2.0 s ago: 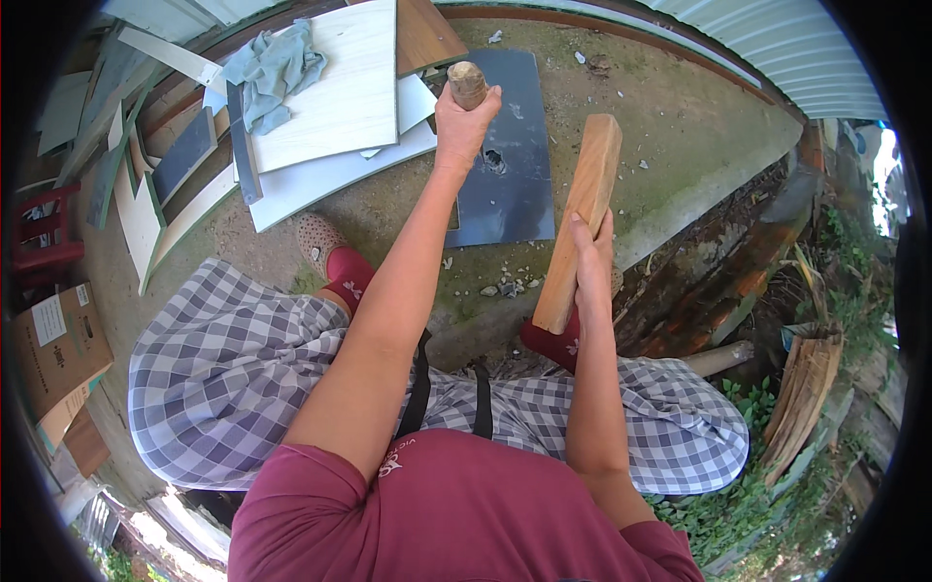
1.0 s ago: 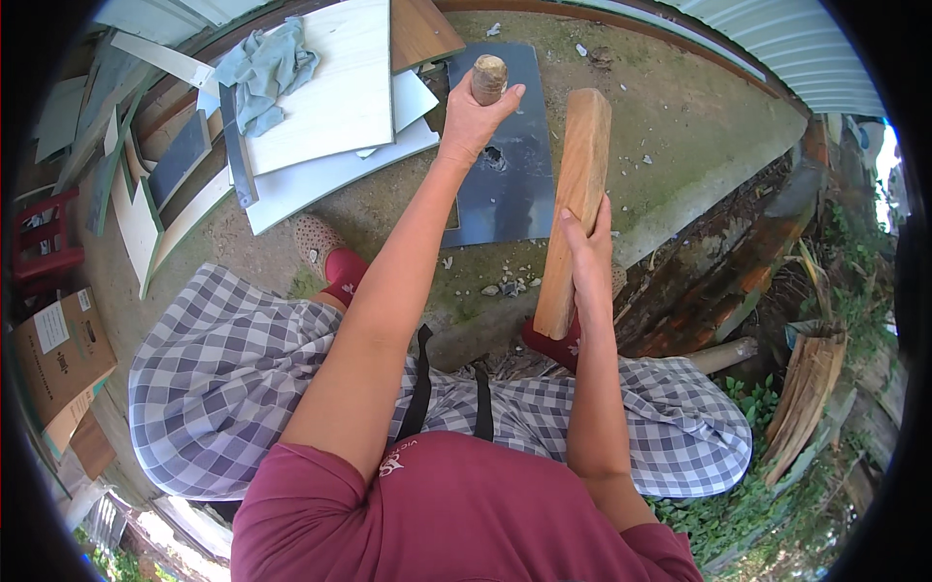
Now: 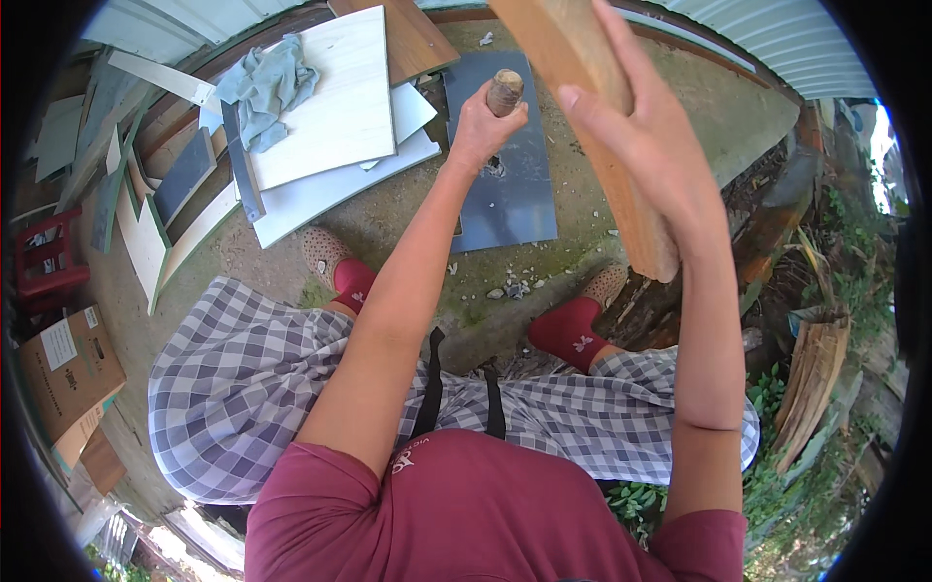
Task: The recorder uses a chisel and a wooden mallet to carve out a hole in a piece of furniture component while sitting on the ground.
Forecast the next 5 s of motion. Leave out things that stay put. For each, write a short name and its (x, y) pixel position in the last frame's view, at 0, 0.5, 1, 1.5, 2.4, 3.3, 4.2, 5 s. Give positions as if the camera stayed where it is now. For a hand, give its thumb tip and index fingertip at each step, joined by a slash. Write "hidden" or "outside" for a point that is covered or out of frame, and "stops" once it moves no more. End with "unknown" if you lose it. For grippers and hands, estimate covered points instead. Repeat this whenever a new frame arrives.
wood-handled chisel: (501, 102) (497, 105) (479, 107) (411, 144) (427, 145) (442, 135) (482, 134) (474, 138)
wooden block mallet: (600, 109) (621, 112) (562, 115) (616, 167) (635, 157) (635, 161) (638, 86) (592, 122)
left hand: (527, 109)/(512, 97) (523, 111)/(508, 102) (513, 109)/(497, 97) (411, 125)/(409, 128) (436, 118)/(424, 127) (465, 117)/(423, 116) (505, 123)/(484, 122) (505, 127)/(477, 112)
right hand: (574, 97)/(600, 8) (590, 90)/outside (561, 144)/(565, 64) (625, 200)/(622, 124) (639, 184)/(637, 114) (638, 190)/(636, 122) (646, 175)/(672, 44) (591, 165)/(569, 68)

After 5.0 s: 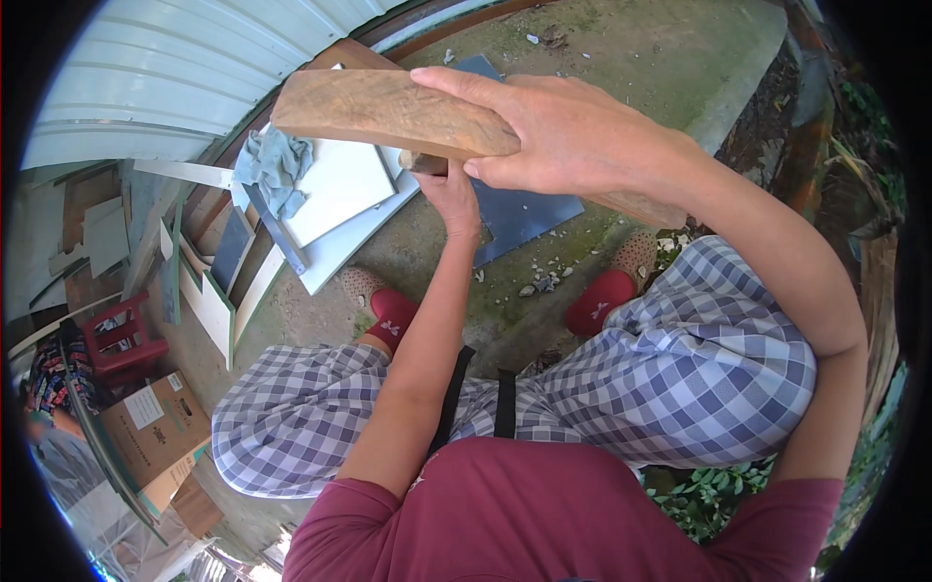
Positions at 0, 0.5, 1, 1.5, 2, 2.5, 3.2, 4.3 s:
wood-handled chisel: (434, 164) (405, 175) (419, 168) (439, 151) (442, 165) (435, 163) (464, 171) (442, 166)
wooden block mallet: (473, 128) (497, 111) (508, 116) (425, 82) (446, 131) (532, 107) hidden (567, 121)
left hand: (457, 144)/(429, 139) (407, 154)/(393, 163) (427, 150)/(406, 160) (459, 140)/(430, 138) (458, 145)/(433, 136) (453, 149)/(442, 148) (483, 163)/(467, 160) (462, 154)/(441, 155)
right hand: (488, 172)/(430, 88) (507, 146)/(464, 62) (516, 153)/(475, 69) (464, 147)/(400, 29) (489, 166)/(434, 102) (533, 136)/(504, 62) unknown

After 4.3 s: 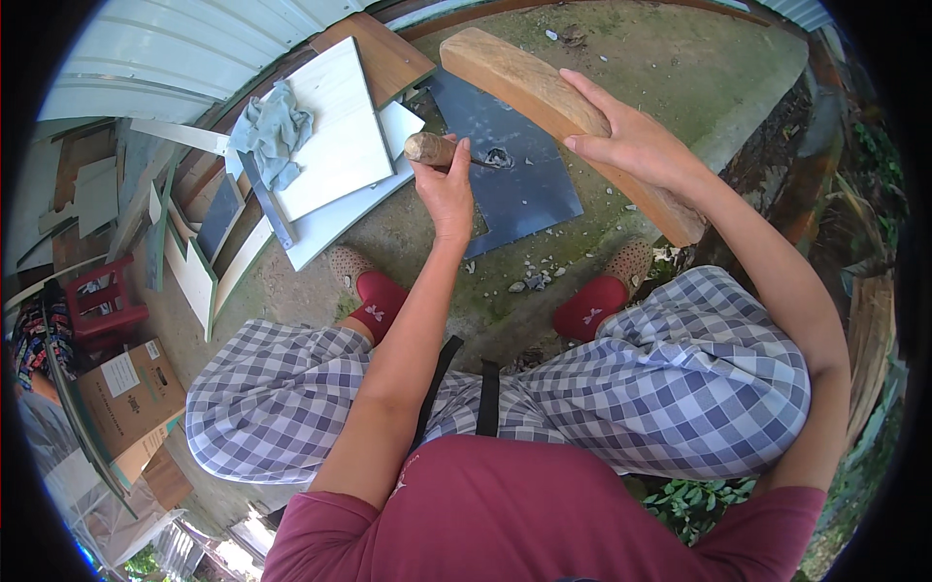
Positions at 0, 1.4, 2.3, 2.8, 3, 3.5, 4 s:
wood-handled chisel: (443, 153) (464, 152) (450, 145) (473, 155) (472, 154) (496, 140) (594, 187)
wooden block mallet: (580, 122) (460, 104) (544, 95) (555, 105) (559, 109) (527, 104) (659, 71)
left hand: (465, 143)/(443, 141) (490, 141)/(471, 136) (475, 134)/(457, 130) (501, 149)/(482, 142) (502, 151)/(483, 140) (520, 140)/(499, 129) (603, 202)/(606, 178)
right hand: (574, 147)/(568, 80) (515, 154)/(452, 54) (554, 132)/(523, 40) unknown

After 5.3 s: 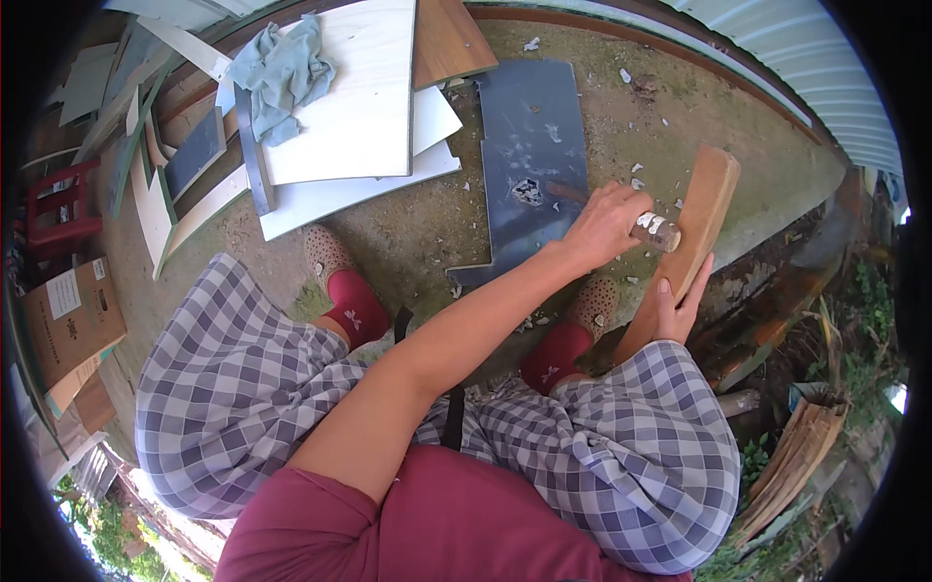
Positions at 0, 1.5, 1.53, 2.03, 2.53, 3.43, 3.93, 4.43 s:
wood-handled chisel: (629, 220) (615, 204) (614, 205) (616, 211) (620, 209) (629, 204) (622, 197) (619, 209)
wooden block mallet: (681, 259) (669, 259) (667, 260) (665, 257) (661, 255) (709, 271) (718, 266) (698, 275)
left hand: (639, 232)/(641, 215) (636, 230)/(633, 202) (635, 229)/(632, 201) (636, 228)/(633, 204) (636, 226)/(634, 201) (645, 215)/(643, 194) (641, 210)/(639, 187) (642, 226)/(639, 205)
right hand: (661, 282)/(707, 254) (659, 282)/(703, 252) (657, 281)/(701, 251) (648, 281)/(693, 248) (646, 284)/(691, 253) (686, 293)/(736, 272) (685, 301)/(741, 277) (674, 298)/(725, 280)

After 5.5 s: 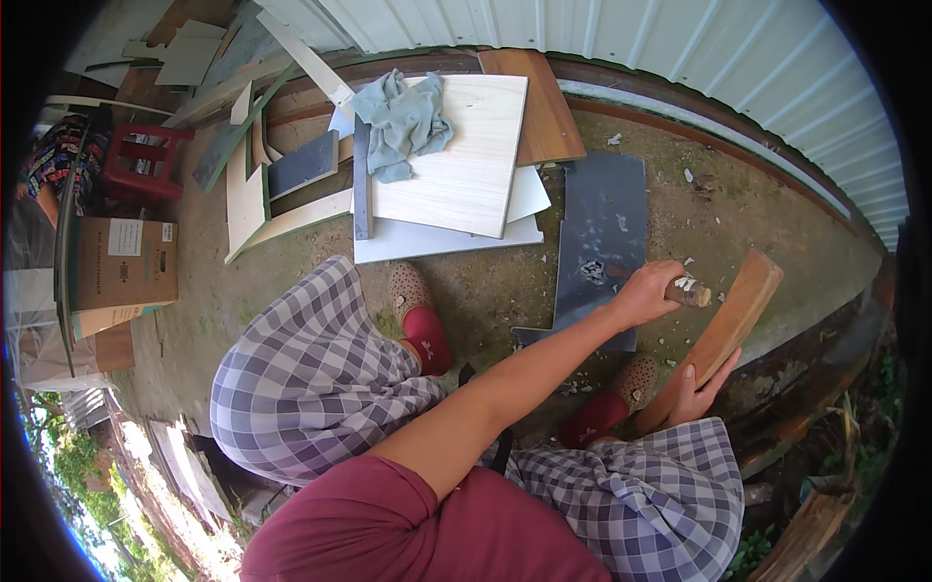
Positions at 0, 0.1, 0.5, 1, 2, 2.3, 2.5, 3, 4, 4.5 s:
wooden block mallet: (714, 346) (715, 346) (715, 345) (706, 343) (706, 343) (704, 343) (702, 343) (706, 348) (711, 345) (688, 338)
right hand: (692, 369)/(740, 351) (693, 368)/(740, 350) (695, 368)/(740, 348) (691, 363)/(735, 343) (686, 365)/(730, 343) (688, 362)/(731, 342) (686, 365)/(731, 344) (682, 367)/(728, 350) (694, 360)/(733, 342) (673, 355)/(713, 333)

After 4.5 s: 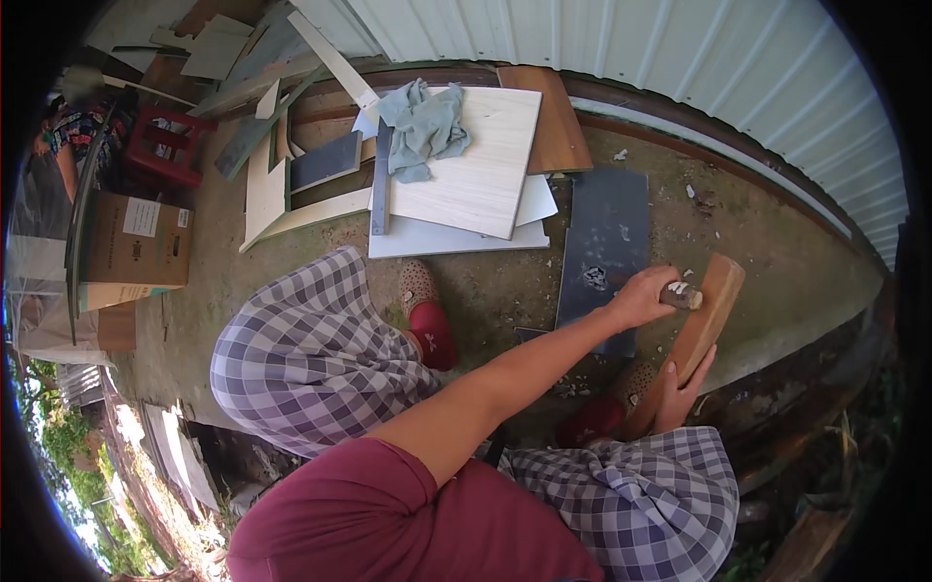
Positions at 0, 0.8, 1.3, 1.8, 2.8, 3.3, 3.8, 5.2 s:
wood-handled chisel: (658, 290) (662, 283) (668, 287) (670, 343) (610, 202) (608, 214) (624, 218) (668, 303)
wooden block mallet: (689, 346) (780, 380) (797, 392) (792, 386) (684, 367) (685, 368) (683, 363) (686, 374)
left hand: (672, 305)/(672, 281) (676, 300)/(678, 278) (680, 302)/(683, 281) (673, 350)/(681, 333) (636, 203)/(615, 182) (636, 219)/(608, 188) (649, 223)/(633, 211) (679, 320)/(682, 301)
right hand: (673, 363)/(714, 342) (746, 391)/(791, 392) (750, 392)/(804, 392) (756, 393)/(804, 399) (666, 383)/(701, 374) stops

